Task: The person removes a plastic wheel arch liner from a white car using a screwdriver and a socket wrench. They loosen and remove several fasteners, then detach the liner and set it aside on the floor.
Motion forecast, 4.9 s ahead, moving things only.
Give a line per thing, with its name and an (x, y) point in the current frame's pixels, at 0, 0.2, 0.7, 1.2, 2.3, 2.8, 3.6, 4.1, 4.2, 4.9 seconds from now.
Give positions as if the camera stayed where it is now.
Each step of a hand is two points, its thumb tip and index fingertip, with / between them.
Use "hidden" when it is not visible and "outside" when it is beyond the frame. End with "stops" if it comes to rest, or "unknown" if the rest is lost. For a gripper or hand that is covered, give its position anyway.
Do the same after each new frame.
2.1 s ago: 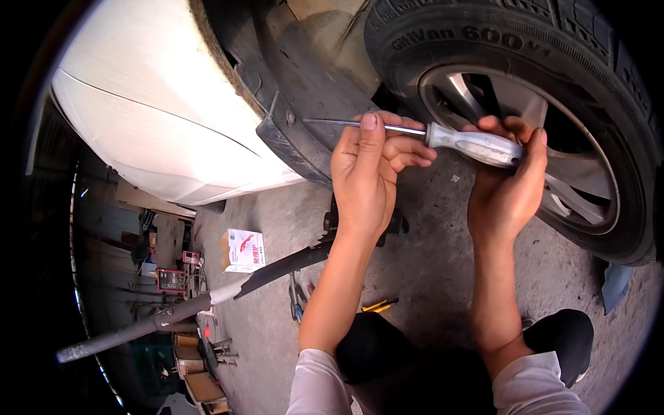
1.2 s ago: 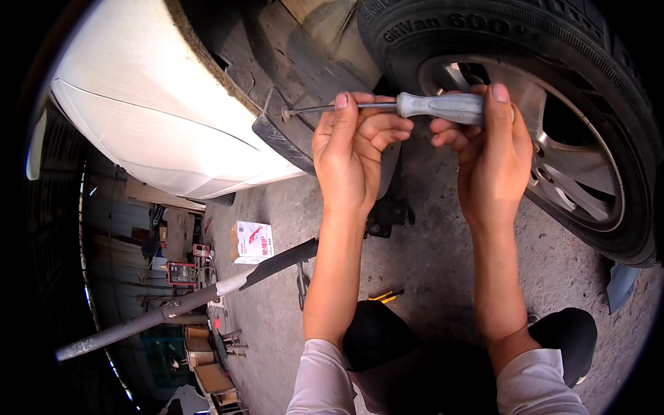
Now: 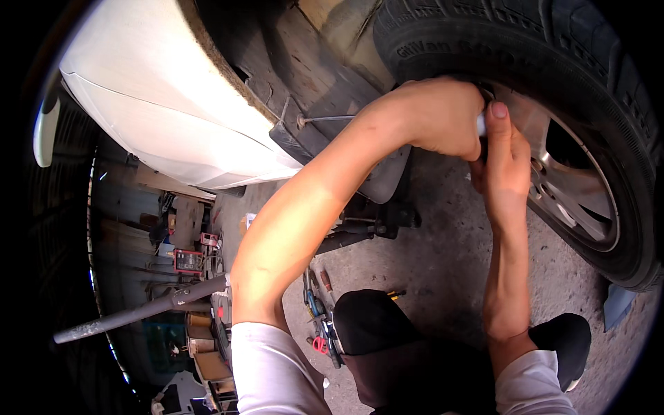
white-handled screwdriver: (415, 120) (418, 121) (420, 119) (413, 118) (434, 128) (449, 133) stops
left hand: (464, 142)/(462, 132) (463, 134)/(462, 124) (474, 132)/(469, 107) (457, 119)/(462, 97) (453, 156)/(452, 118) (443, 140)/(455, 111) (435, 142)/(444, 113) (425, 143)/(441, 120) (428, 140)/(443, 118) (423, 138)/(436, 117)
right hand: (501, 102)/(473, 138) (499, 103)/(475, 135) (501, 99)/(472, 139) (497, 100)/(470, 135) (480, 126)/(466, 122) (473, 127)/(471, 127) (478, 144)/(480, 127) (479, 153)/(484, 129) (481, 148)/(485, 125) (486, 135)/(480, 136)

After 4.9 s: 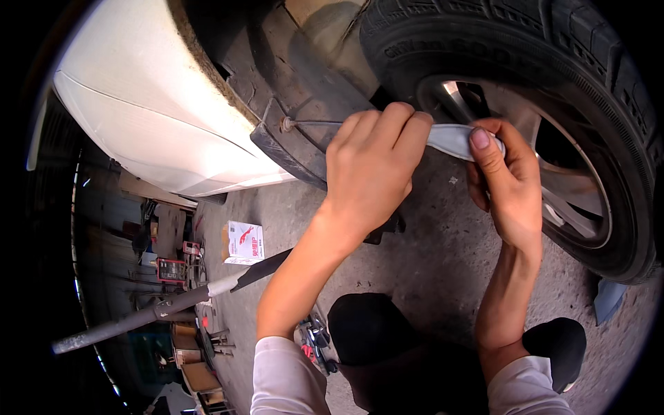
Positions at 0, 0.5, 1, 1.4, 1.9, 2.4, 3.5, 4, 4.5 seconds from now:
white-handled screwdriver: (432, 136) (432, 129) (428, 127) (429, 130) (435, 139) (436, 136) (438, 144) (421, 146) (435, 151)
small rusty screw: (286, 123) (284, 123) (287, 122) (287, 122) (288, 122) (289, 124) (309, 113) (298, 120) (307, 125)
left hand: (409, 141)/(422, 119) (408, 136)/(420, 113) (401, 135)/(410, 109) (409, 138)/(418, 121) (414, 144)/(423, 127) (414, 144)/(421, 124) (410, 153)/(427, 128) (397, 156)/(407, 131) (407, 156)/(416, 140)
right hand: (474, 136)/(467, 137) (476, 127)/(470, 122) (480, 127)/(468, 128) (472, 137)/(470, 124) (478, 133)/(471, 127) (479, 140)/(471, 123) (473, 161)/(476, 138) (453, 171)/(454, 142) (448, 170)/(450, 146)

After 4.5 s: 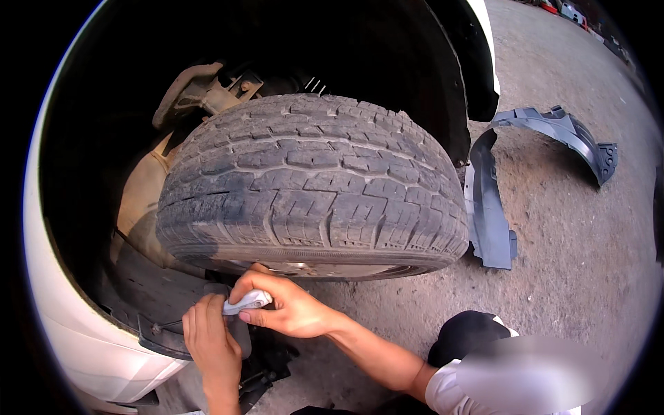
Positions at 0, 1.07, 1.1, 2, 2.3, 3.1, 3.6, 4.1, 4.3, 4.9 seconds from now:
white-handled screwdriver: (232, 306) (227, 305) (230, 305) (269, 332) (287, 326) (297, 348) (291, 392) (246, 331) (207, 328) (212, 325)
curved black plastic mud flap: (168, 338) (168, 338) (168, 338) (168, 338) (168, 338) (237, 380) (250, 386) outside outside outside
dusty grey wheel arch liner: (145, 282) (145, 282) (145, 282) (145, 282) (145, 282) (145, 282) (145, 282) (145, 282) (154, 304) (155, 299)
small rusty screw: (158, 328) (169, 324) (173, 324) hidden hidden hidden hidden hidden hidden hidden
left hand: (224, 317)/(220, 305) (165, 318)/(173, 307) (169, 317)/(177, 307) (270, 377)/(282, 378) (305, 401)/(309, 405) (305, 410)/(302, 411) (312, 405)/(290, 395) outside outside outside
right hand: (240, 315)/(237, 298) (267, 301)/(263, 285) (268, 300)/(263, 283) (263, 310)/(268, 302) (281, 336)/(286, 327) (297, 362)/(290, 343) (289, 405)/(287, 384) (232, 343)/(238, 327) (199, 344)/(196, 320) (209, 325)/(204, 315)

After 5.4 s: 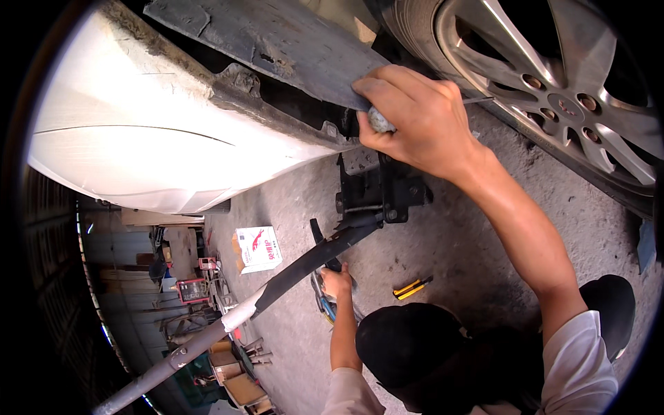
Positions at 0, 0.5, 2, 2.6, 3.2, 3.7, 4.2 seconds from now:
white-handled screwdriver: (383, 119) (385, 118) (418, 80) (474, 83) (539, 92) outside (428, 75)
curved black plastic mud flap: (330, 259) (346, 258) (349, 264) stops
dusty grey wheel arch liner: (285, 47) (276, 34) (272, 49) (269, 65) (269, 61) (246, 73) (287, 63)
left hand: (346, 264)/(326, 271) (367, 267)/(355, 264) (375, 119)/(370, 137) (358, 120)/(356, 130) (362, 119)/(361, 135) (351, 131)/(350, 140) (361, 117)/(363, 126)
right hand: (370, 112)/(375, 94) (376, 112)/(376, 87) (392, 70)/(396, 57) (436, 61)/(443, 54) (493, 60)/(491, 54) (513, 76)/(522, 9) (428, 98)/(432, 76)

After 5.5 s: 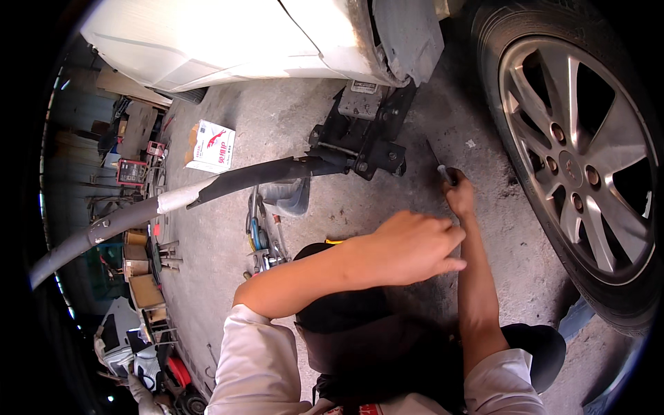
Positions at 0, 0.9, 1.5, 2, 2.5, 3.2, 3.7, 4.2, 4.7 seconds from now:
white-handled screwdriver: (441, 167) (390, 226) stops
left hand: (454, 267)/(449, 236) (406, 325)/(408, 318) (417, 334)/(413, 336) (233, 409)/outside outside outside (159, 319)/(163, 321) (146, 224)/(147, 219) (184, 194)/(186, 193)
right hand: (446, 183)/(450, 169) (407, 243)/(418, 246) (434, 335)/(409, 332) (482, 401)/(487, 394) outside outside (192, 306)/(197, 315) (142, 196)/(144, 204) (220, 158)/(225, 161)

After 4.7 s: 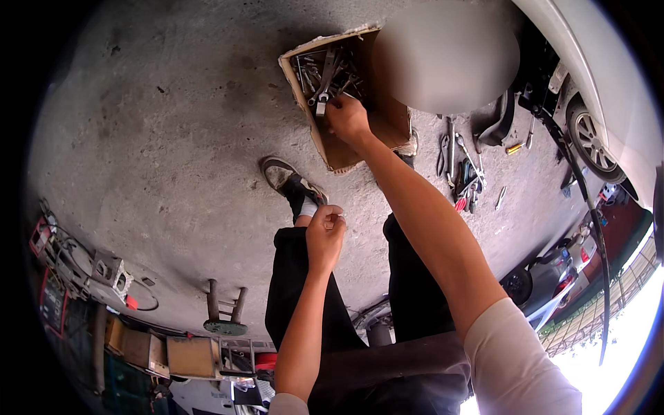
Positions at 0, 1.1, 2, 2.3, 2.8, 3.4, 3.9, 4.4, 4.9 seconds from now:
slim metal socket wrench: (330, 108) (355, 192) hidden hidden hidden hidden hidden hidden hidden
left hand: (341, 222)/(340, 215) (307, 167)/(329, 159) (293, 174)/(306, 187) (300, 236)/(291, 237) (286, 320)/(262, 318) (419, 301)/(398, 288) (468, 274)/(461, 263) (501, 283)/(494, 279) (472, 263)/(460, 261)
right hand: (326, 108)/(329, 108) (367, 228)/(369, 217) (381, 238)/(382, 234) (386, 254)/(389, 243) (382, 344)/(379, 340) (388, 333)/(379, 323) (460, 335)/(454, 329) (499, 310)/(493, 305) (510, 300)/(502, 294)

